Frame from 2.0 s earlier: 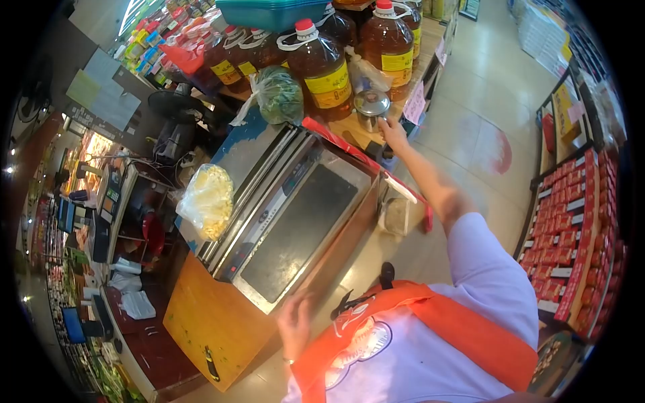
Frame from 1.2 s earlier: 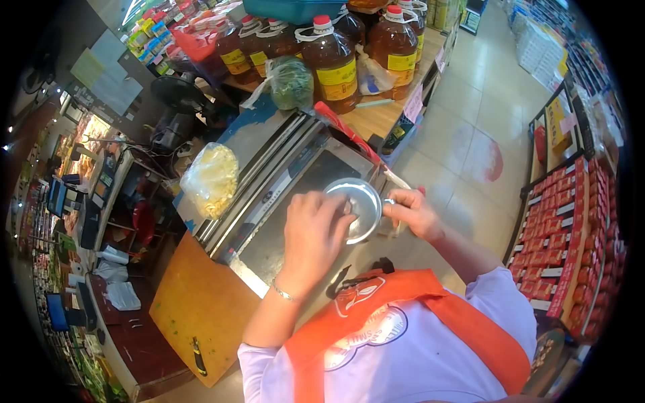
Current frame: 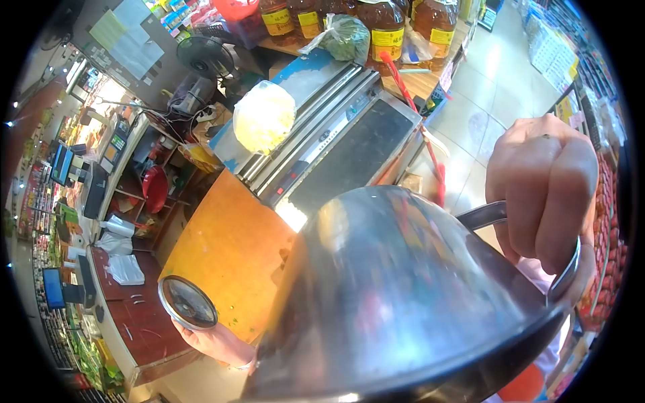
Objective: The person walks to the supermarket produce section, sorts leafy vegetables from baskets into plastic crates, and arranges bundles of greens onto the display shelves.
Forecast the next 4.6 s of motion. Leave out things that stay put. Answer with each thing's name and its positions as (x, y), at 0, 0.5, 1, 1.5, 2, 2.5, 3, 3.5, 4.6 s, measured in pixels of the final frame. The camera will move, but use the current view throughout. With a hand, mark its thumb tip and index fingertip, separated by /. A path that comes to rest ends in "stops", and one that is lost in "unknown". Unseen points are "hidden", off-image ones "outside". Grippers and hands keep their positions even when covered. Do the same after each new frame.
stainless steel mug: (398, 297) (383, 333) (361, 356) (357, 365) (364, 364) (369, 256) (446, 127) (450, 82) (426, 77)
round steel mug lid: (187, 302) (190, 312) (193, 330) (192, 331) (187, 324) (280, 283) (448, 114) (447, 75) (422, 68)
clear bag of yellow corn kernels: (264, 118) (264, 118) (264, 118) (264, 118) (264, 118) (264, 118) (264, 118) (270, 108) (332, 47)
left hand: (188, 319)/(180, 311) (188, 326)/(179, 318) (189, 339)/(181, 331) (186, 344)/(180, 331) (175, 341)/(172, 325) (269, 320)/(240, 283) (449, 118)/(439, 99) (269, 107)/(251, 102) (389, 132)/(388, 129)
right hand: (545, 306)/(545, 269) (550, 345)/(564, 309) (546, 365)/(560, 331) (542, 378)/(558, 345) (539, 369)/(552, 337) (426, 221)/(434, 222) (469, 117)/(469, 124) (475, 81)/(474, 87) (437, 78)/(436, 86)

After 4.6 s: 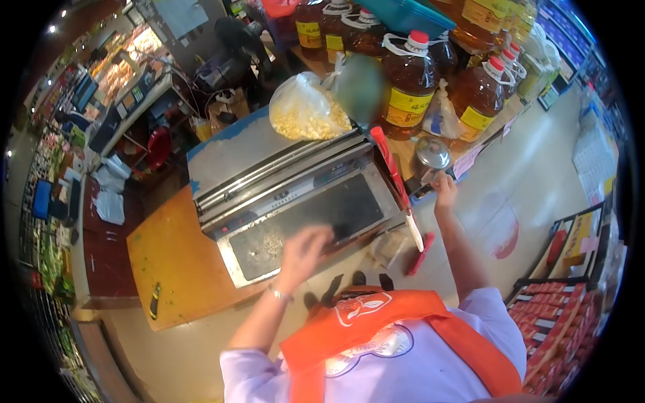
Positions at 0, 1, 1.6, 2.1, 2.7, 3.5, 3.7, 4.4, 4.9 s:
clear bag of yellow corn kernels: (306, 111) (307, 100) (239, 160) (239, 160) hidden hidden hidden hidden hidden
left hand: (323, 238)/(327, 232) (222, 339)/(224, 336) (228, 339)/(231, 336) (221, 350)/(223, 346) (184, 388)/(186, 385) (193, 394)/(197, 393) (191, 393)/(194, 392) (120, 359)/(122, 359) (120, 358)/(122, 358)
right hand: (443, 171)/(438, 178) (319, 60)/(329, 56) (162, 281)/(150, 279) (114, 401)/(115, 392) unknown

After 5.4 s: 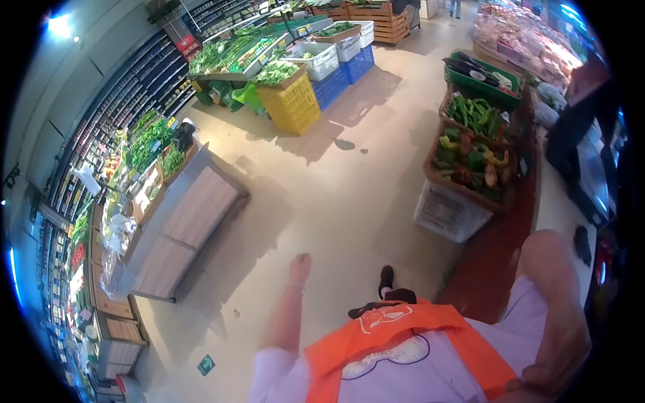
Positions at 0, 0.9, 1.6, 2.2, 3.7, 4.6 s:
left hand: (308, 256)/(307, 255) (313, 136)/(313, 140) (350, 104)/(350, 108) (334, 37)/(332, 41) (324, 31)/(320, 38) (322, 32)/(322, 38)

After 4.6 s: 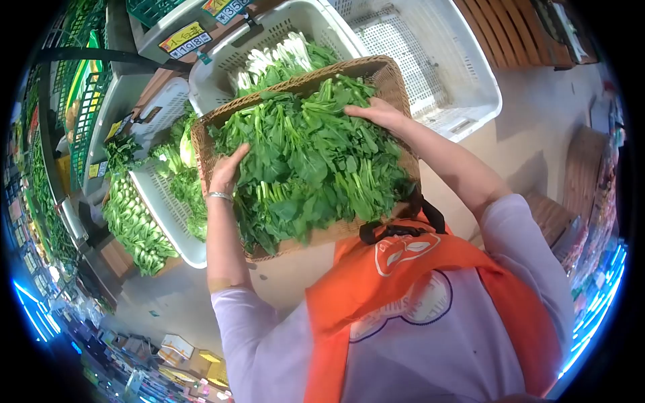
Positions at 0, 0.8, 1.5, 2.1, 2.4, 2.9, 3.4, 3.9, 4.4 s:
large bunch of leafy greens: (300, 136) (288, 140) (279, 148) (283, 151) (347, 125) (416, 66) (432, 38) (400, 14) (382, 24)
left hand: (247, 146)/(245, 152) (243, 150)/(247, 148) (216, 171)/(214, 158) (218, 197)/(224, 186) (262, 170)/(268, 160) (333, 55)/(340, 61) (380, 19)/(372, 25) (368, 5)/(366, 10) (354, 36)/(341, 44)
right hand: (349, 111)/(360, 107) (339, 112)/(332, 106) (323, 115)/(321, 101) (359, 94)/(330, 93) (435, 73)/(402, 65) (486, 54)/(458, 47) (490, 25)/(466, 24) outside/(417, 2) (405, 8)/(414, 2)

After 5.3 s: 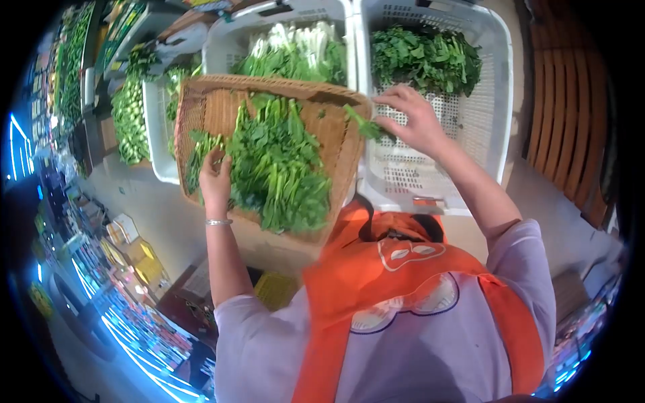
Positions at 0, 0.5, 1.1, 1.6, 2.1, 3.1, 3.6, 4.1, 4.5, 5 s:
medium bunch of leafy greens: (277, 181) (257, 189) (256, 179) (259, 172) (257, 180) (365, 118) (423, 54) (421, 54) (424, 56) (441, 56)
small bunch of leafy greens: (274, 116) (274, 116) (274, 116) (274, 116) (274, 116) (274, 116) (274, 116) (274, 116) (274, 116) (262, 129)
left hand: (228, 157)/(220, 147) (230, 174)/(207, 161) (218, 166)/(190, 160) (229, 167)/(208, 157) (233, 185)/(229, 172) (355, 147)/(336, 109) (411, 44)/(376, 30) (413, 36)/(379, 23) (269, 29)/(267, 13) (226, 128)/(216, 123)
right hand: (384, 121)/(379, 96) (319, 189)/(323, 186) (286, 193)/(301, 185) (266, 171)/(281, 162) (259, 192)/(261, 180) (444, 165)/(436, 119) (464, 48)/(481, 46) (475, 53)/(488, 41) (455, 53)/(453, 35) (282, 122)/(297, 108)

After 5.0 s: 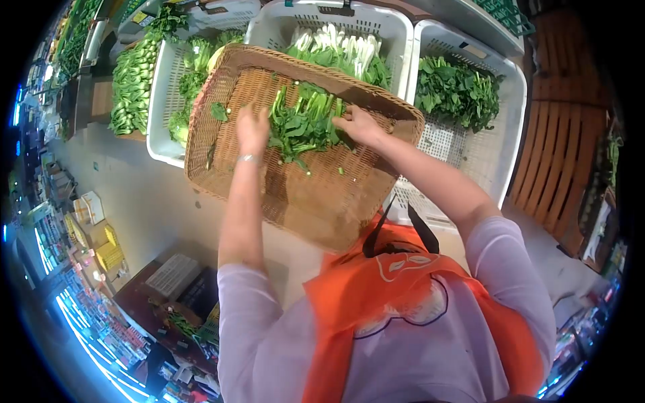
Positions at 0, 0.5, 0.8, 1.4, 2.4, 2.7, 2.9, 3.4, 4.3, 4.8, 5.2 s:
small bunch of leafy greens: (304, 121) (302, 124) (346, 134) (349, 173) (461, 98) (435, 74) (430, 80) stops
left hand: (265, 109)/(252, 102) (281, 125)/(280, 110) (304, 158)/(300, 146) (301, 145)/(293, 137) (432, 127)/(416, 98) (390, 167)/(377, 148) (394, 178)/(382, 159) (386, 219)/(375, 199) (420, 231)/(415, 222) (510, 190)/(497, 178) (526, 194)/(520, 183)
right hand: (334, 118)/(345, 109) (289, 110)/(292, 103) (333, 121)/(334, 116) (340, 160)/(332, 149) (470, 93)/(464, 81) (414, 64)/(431, 53) (419, 63)/(428, 51) (488, 182)/(485, 175) (473, 259)/(471, 258) (521, 259)/(520, 255) (541, 222)/(539, 219)

